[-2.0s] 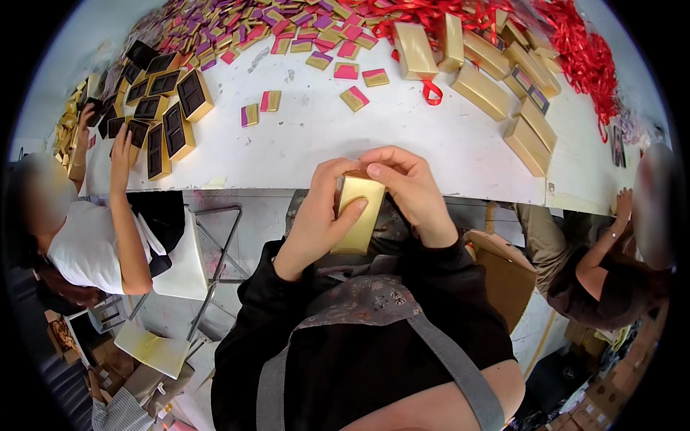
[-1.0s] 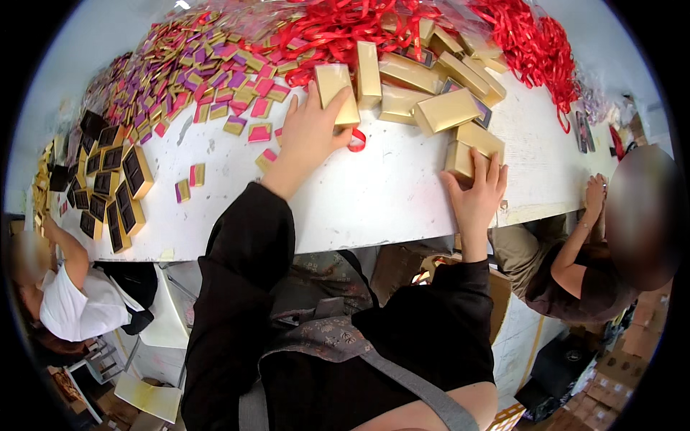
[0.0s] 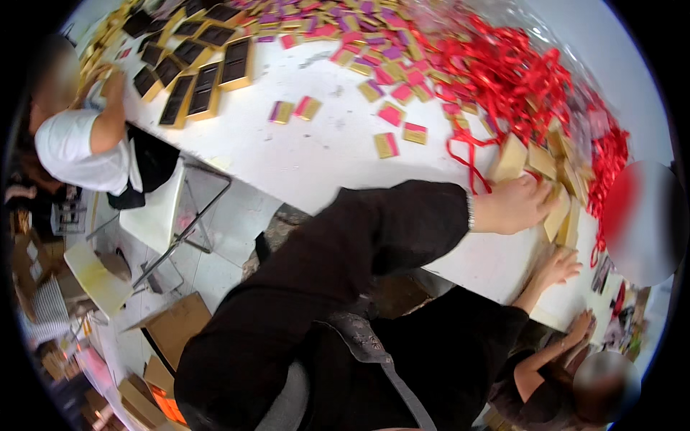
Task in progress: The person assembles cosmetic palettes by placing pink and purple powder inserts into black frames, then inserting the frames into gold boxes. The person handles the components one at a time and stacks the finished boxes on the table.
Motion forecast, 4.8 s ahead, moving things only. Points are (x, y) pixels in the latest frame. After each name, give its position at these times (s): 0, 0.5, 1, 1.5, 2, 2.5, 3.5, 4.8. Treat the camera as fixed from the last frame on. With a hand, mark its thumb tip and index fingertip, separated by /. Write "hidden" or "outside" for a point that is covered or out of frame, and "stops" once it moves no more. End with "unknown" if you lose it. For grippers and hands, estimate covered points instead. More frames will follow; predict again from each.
gold box: (557, 213) (534, 231) stops
gold box with black tray: (237, 62) (246, 63) (311, 97) (337, 149) (340, 120) (345, 121) (326, 91) (268, 49)
gold box with black tray: (205, 89) (181, 101) (225, 144) (278, 194) (278, 194) (278, 194) (278, 194) (352, 159)
purple and gold insert: (281, 112) (281, 112) (337, 129) (398, 152) (351, 114) (256, 44) stops
pink and gold insert: hidden hidden hidden (416, 134) (417, 131) (418, 128) (276, 50) (276, 50)
purple and gold insert: hidden hidden hidden (399, 101) (399, 101) (399, 101) (400, 102) (271, 77)
left hand: (531, 217)/(554, 200) (250, 85)/(250, 60) (329, 136)/(318, 99) (325, 153)/(350, 114) (320, 144)/(330, 89) (320, 140)/(338, 101) (296, 103)/(302, 98) (329, 178)/(331, 125)
right hand: (560, 247)/(571, 245) (392, 143)/(393, 126) (384, 142)/(376, 127) (396, 166)/(401, 150) (350, 129)/(353, 117) (411, 122)/(422, 121) (389, 115)/(394, 107) (408, 95)/(405, 83)

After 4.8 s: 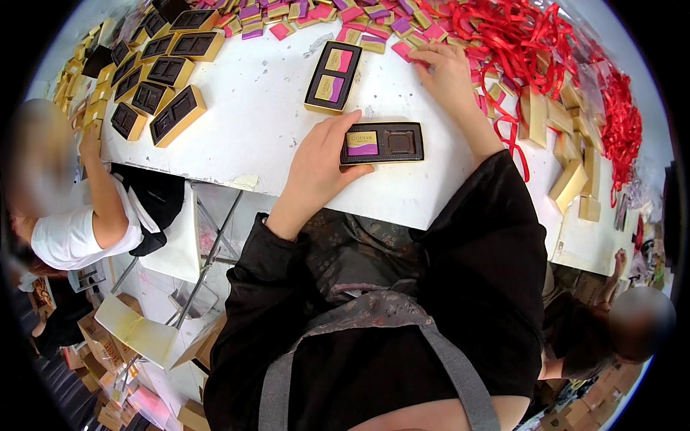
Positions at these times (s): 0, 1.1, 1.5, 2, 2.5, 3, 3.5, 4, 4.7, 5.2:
gold box with black tray: (382, 143) (282, 48) stops
gold box with black tray: (178, 115) (356, 166) (375, 162) (386, 167) (401, 166) (389, 167) (316, 122) (298, 77) stops
gold box with black tray: hidden hidden hidden hidden (198, 44) (198, 44) (199, 44) (377, 164) (379, 152) (375, 139)
pink and gold insert: (405, 51) (300, 43) stops
purple and gold insert: hidden hidden (448, 91) (384, 168) (394, 170) (369, 170) (295, 120) (277, 80) stops
pink and gold insert: hidden (494, 142) (494, 142) (494, 142) (484, 143) (408, 160) (330, 124) (314, 71) stops
pink and gold insert: hidden hidden hidden hidden hidden hidden (409, 50) (403, 61) (361, 152) (357, 141)
left hand: (366, 169)/(357, 114) (344, 190)/(356, 147) (357, 183)/(361, 145) (370, 184)/(355, 122) (374, 187)/(386, 151) (375, 189)/(383, 151) (201, 65)/(198, 54) (386, 190)/(391, 171) (360, 174)/(362, 120) (353, 166)/(367, 132)
right hand: (421, 63)/(415, 51) (368, 55)/(361, 44) (425, 95)/(443, 85) (368, 175)/(364, 157) (483, 165)/(478, 148) (419, 171)/(418, 152) (341, 147)/(332, 124) (399, 66)/(403, 50) (384, 173)/(371, 158) (402, 48)/(396, 37)

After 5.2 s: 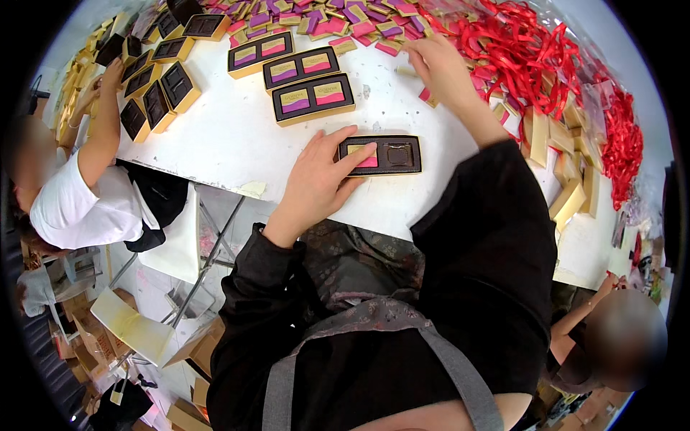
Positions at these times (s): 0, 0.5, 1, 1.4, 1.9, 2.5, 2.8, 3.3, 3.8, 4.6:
gold box with black tray: (379, 155) (366, 167) (363, 167) (321, 148) (300, 116) (300, 116) (300, 116) (300, 116) (317, 105) (310, 70)
gold box with black tray: hidden (203, 28) (203, 28) (197, 32) (357, 180) (372, 172) (371, 165) (367, 145) (397, 102) (371, 74)
pink and gold insert: (362, 156) (362, 156) (345, 166) (301, 148) (282, 122) (282, 122) (282, 122) (282, 122) (300, 115) (300, 80)
purple and gold insert: (408, 69) (386, 123) (380, 171) (337, 147) (315, 109) (315, 109) (315, 109) (315, 109) (331, 96) (321, 57)
pink and gold insert: hidden hidden (427, 93) (427, 93) (406, 119) (362, 173) (347, 154) (347, 154) (376, 96) (355, 78)
purple and gold insert: hidden hidden hidden hidden hidden hidden hidden (390, 137) (415, 109) (388, 69)
left hand: (356, 180)/(372, 147) (343, 190)/(360, 160) (338, 193)/(353, 161) (204, 34)/(219, 10) (362, 196)/(385, 154) (359, 199)/(341, 127) (356, 189)/(367, 152) (352, 174)/(361, 140) (307, 139)/(299, 99) (269, 162)/(250, 147)
right hand: (409, 64)/(404, 53) (395, 133)/(389, 118) (385, 196)/(380, 165) (343, 173)/(334, 141) (397, 94)/(408, 82) (377, 183)/(366, 168) (383, 93)/(375, 79) (397, 148)/(394, 130) (415, 128)/(412, 111) (412, 93)/(410, 69)

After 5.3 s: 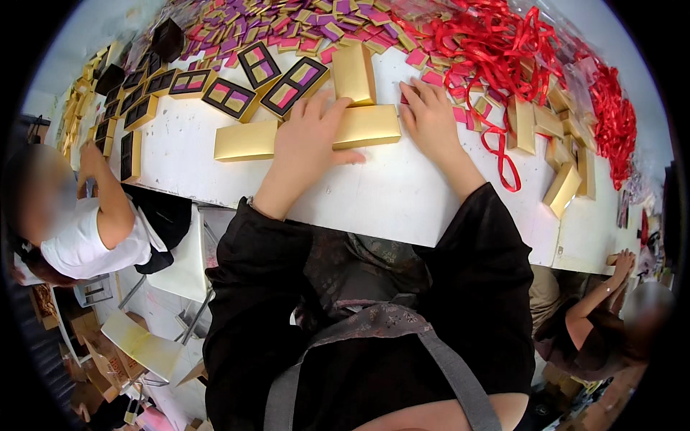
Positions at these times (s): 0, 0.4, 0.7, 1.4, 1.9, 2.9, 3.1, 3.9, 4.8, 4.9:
gold box with black tray: (354, 73) (371, 48) (385, 192) (389, 193) (394, 189) (358, 161) (351, 94) (335, 98) stops
gold box: (361, 126) (352, 64) stops
gold box with black tray: (246, 141) (246, 141) (246, 141) (246, 141) (246, 141) (250, 143) (265, 180) (363, 170) (372, 169) (372, 168)
pink and gold insert: hidden hidden (433, 122) (371, 195) (375, 187) (341, 158) (335, 93) (318, 95) stops
purple and gold insert: hidden hidden hidden hidden hidden (374, 165) (367, 91) (350, 95) stops
pink and gold insert: hidden hidden hidden hidden hidden hidden hidden (365, 152) (349, 170) (349, 170)
left hand: (359, 153)/(347, 91) (377, 68)/(364, 47) (357, 147)/(357, 166) (371, 214)/(384, 168) (372, 211)/(369, 153) (278, 167)/(254, 122) (283, 200)/(263, 153) (350, 187)/(339, 131) (356, 191)/(364, 153) (356, 191)/(363, 152)
right hand: (401, 109)/(398, 93) (418, 125)/(419, 113) (436, 135)/(434, 122) (389, 221)/(379, 196) (496, 94)/(497, 88) (380, 178)/(381, 153) (364, 118)/(368, 93) (378, 153)/(369, 148) (476, 91)/(471, 79) (474, 84)/(473, 75)

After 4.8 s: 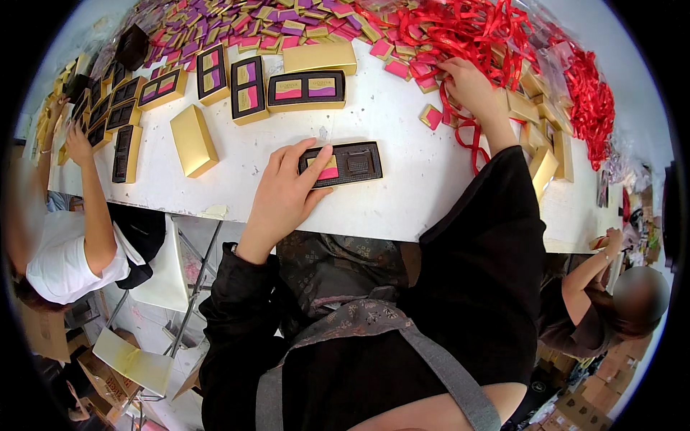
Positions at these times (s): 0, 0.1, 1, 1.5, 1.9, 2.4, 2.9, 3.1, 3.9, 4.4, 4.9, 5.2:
gold box with black tray: (341, 165) (340, 164) (341, 163) (331, 169) (317, 170) (298, 141) (268, 111) stops
gold box with black tray: (194, 140) (194, 140) (194, 140) (194, 140) (194, 140) (178, 159) (292, 176) (358, 77) stops
gold box with black tray: (126, 154) (126, 154) (126, 154) (126, 154) (126, 154) (126, 154) (126, 154) (126, 154) (341, 179) (339, 177) (355, 184) (358, 184)
pink and gold insert: (322, 167) (322, 167) (322, 167) (322, 167) (322, 167) (279, 144) (251, 110) stops
purple and gold insert: hidden hidden hidden (351, 113) (363, 127) (316, 140) (283, 110) stops
pink and gold insert: hidden hidden hidden hidden hidden hidden hidden hidden (391, 146) (397, 147) (334, 190) (340, 191)
left hand: (326, 189)/(331, 149) (326, 188)/(331, 148) (326, 187)/(330, 147) (320, 195)/(320, 161) (307, 195)/(307, 160) (164, 172)/(174, 151) (264, 169)/(263, 158) (239, 108)/(222, 83) (348, 202)/(362, 158) (324, 205)/(315, 152) (336, 205)/(331, 141) (342, 210)/(347, 156)
right hand: (448, 79)/(442, 67) (446, 72)/(445, 63) (448, 65)/(451, 58) (380, 117)/(370, 99) (365, 148)/(356, 135) (326, 159)/(315, 142) (372, 123)/(370, 107) (434, 117)/(439, 105) (400, 155)/(396, 128) (396, 156)/(397, 130) (348, 214)/(343, 191) (374, 206)/(373, 154)

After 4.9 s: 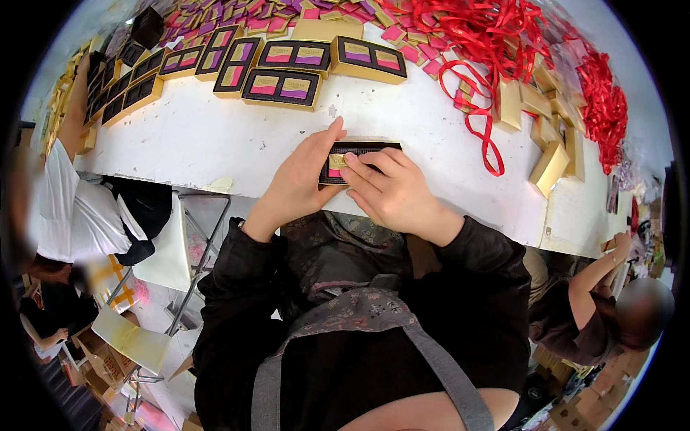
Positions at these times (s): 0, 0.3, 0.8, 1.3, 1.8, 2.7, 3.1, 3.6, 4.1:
gold box with black tray: (361, 163) (365, 162) (353, 158) (350, 153) (350, 148) (346, 63) stops
gold box with black tray: hidden hidden hidden hidden hidden (258, 157) (353, 159) (348, 148) (318, 145)
pink and gold insert: (340, 165) (346, 168) (341, 155) (331, 145) (337, 57) stops
purple and gold insert: hidden hidden hidden hidden (349, 134) (371, 59) stops
pink and gold insert: hidden hidden hidden hidden hidden hidden (415, 115) (393, 90) (298, 151)
left hand: (342, 184)/(340, 118) (347, 189)/(355, 134) (342, 183)/(351, 135) (343, 183)/(358, 141) (346, 180)/(333, 115) (263, 184)/(257, 150) (336, 179)/(341, 135) (335, 173)/(327, 115) (313, 176)/(316, 135)
right hand: (354, 194)/(349, 169) (380, 187)/(381, 134) (376, 188)/(377, 136) (371, 5)/(383, 7) (379, 169)/(373, 153) (397, 89)/(399, 71) (427, 125)/(415, 110) (403, 101)/(396, 88) (324, 54)/(324, 47)

